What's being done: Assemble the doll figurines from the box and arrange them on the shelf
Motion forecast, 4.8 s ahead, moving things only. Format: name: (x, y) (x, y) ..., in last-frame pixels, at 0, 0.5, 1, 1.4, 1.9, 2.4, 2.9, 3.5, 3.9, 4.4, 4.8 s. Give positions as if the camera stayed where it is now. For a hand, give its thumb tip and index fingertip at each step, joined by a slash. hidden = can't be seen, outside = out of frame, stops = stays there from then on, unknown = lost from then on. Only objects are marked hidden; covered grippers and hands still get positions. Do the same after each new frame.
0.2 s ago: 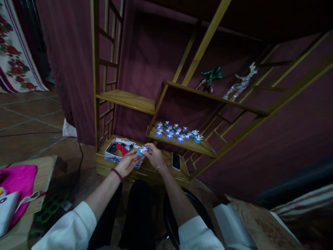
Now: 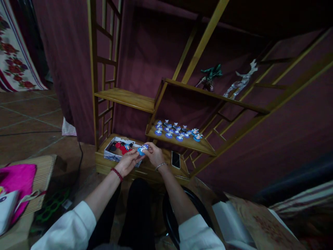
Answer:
purple-haired doll figurine with light blue base: (142, 149) (143, 151) (142, 150) (142, 151) (142, 152) (144, 150) (151, 149) (162, 152) (171, 152) (177, 153) (183, 153)
left hand: (141, 153)/(142, 150) (141, 154)/(143, 150) (140, 154)/(143, 149) (139, 155)/(143, 150) (140, 155)/(142, 150) (142, 154)/(145, 149) (149, 154)/(151, 149) (162, 156)/(163, 152) (170, 157)/(172, 152) (175, 158)/(176, 153) (180, 157)/(179, 152)
right hand: (143, 151)/(143, 146) (144, 151)/(142, 147) (143, 151)/(141, 146) (143, 152)/(140, 147) (143, 152)/(141, 147) (146, 152)/(145, 142) (153, 152)/(152, 145) (162, 154)/(161, 150) (170, 157)/(168, 151) (174, 159)/(175, 152) (181, 158)/(181, 152)

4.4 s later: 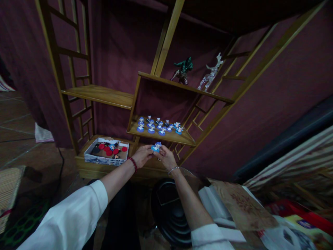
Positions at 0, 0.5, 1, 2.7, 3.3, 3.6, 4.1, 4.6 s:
purple-haired doll figurine with light blue base: (157, 147) (164, 147) (172, 141) (173, 133) stops
left hand: (155, 152)/(156, 147) (161, 150)/(160, 146) (167, 149)/(171, 141) (170, 143)/(175, 136) stops
right hand: (154, 153)/(155, 146) (161, 151)/(162, 145) (169, 145)/(171, 140) (171, 137)/(172, 133) stops

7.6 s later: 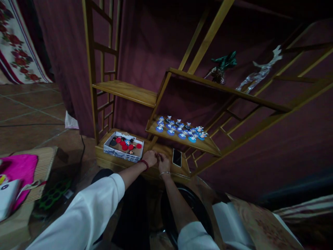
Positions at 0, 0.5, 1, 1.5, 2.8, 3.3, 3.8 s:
left hand: (156, 156)/(158, 156) (139, 153)/(142, 152) (130, 147)/(132, 145) (124, 141)/(125, 140) unknown
right hand: (158, 155)/(157, 154) (141, 151)/(139, 150) (132, 148)/(130, 146) unknown

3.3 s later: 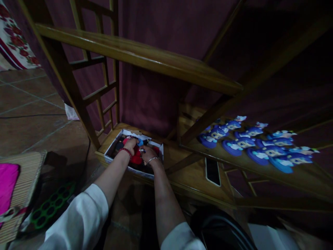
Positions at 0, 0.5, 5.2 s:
white and blue doll figurine: (142, 149) (147, 151) (149, 150)
round light blue base: (140, 143) hidden (147, 151)
right hand: (142, 152)/(139, 150) (146, 152)/(143, 150) (147, 152)/(147, 147)

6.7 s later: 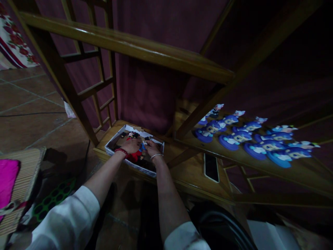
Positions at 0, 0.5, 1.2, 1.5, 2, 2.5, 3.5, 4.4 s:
white and blue doll figurine: (145, 143) (142, 139) (141, 137) (142, 136) (141, 136) (141, 135) (144, 136) (146, 138)
right hand: (144, 145)/(143, 141) (142, 141)/(141, 134) (144, 138)/(144, 133) (144, 137)/(145, 131) (144, 139)/(144, 131) (142, 140)/(142, 130) (143, 138)/(144, 134) (146, 138)/(147, 134)

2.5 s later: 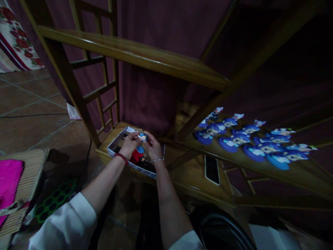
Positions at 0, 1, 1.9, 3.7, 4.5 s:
white and blue doll figurine: (143, 137) (146, 138) (148, 140) (151, 142) (153, 141)
left hand: (143, 139)/(141, 134) (142, 139)/(142, 134) (142, 139)/(144, 136) (144, 154)/(147, 156) (145, 148)/(149, 143)
right hand: (144, 141)/(144, 132) (145, 140)/(145, 136) (147, 140)/(148, 136) stops

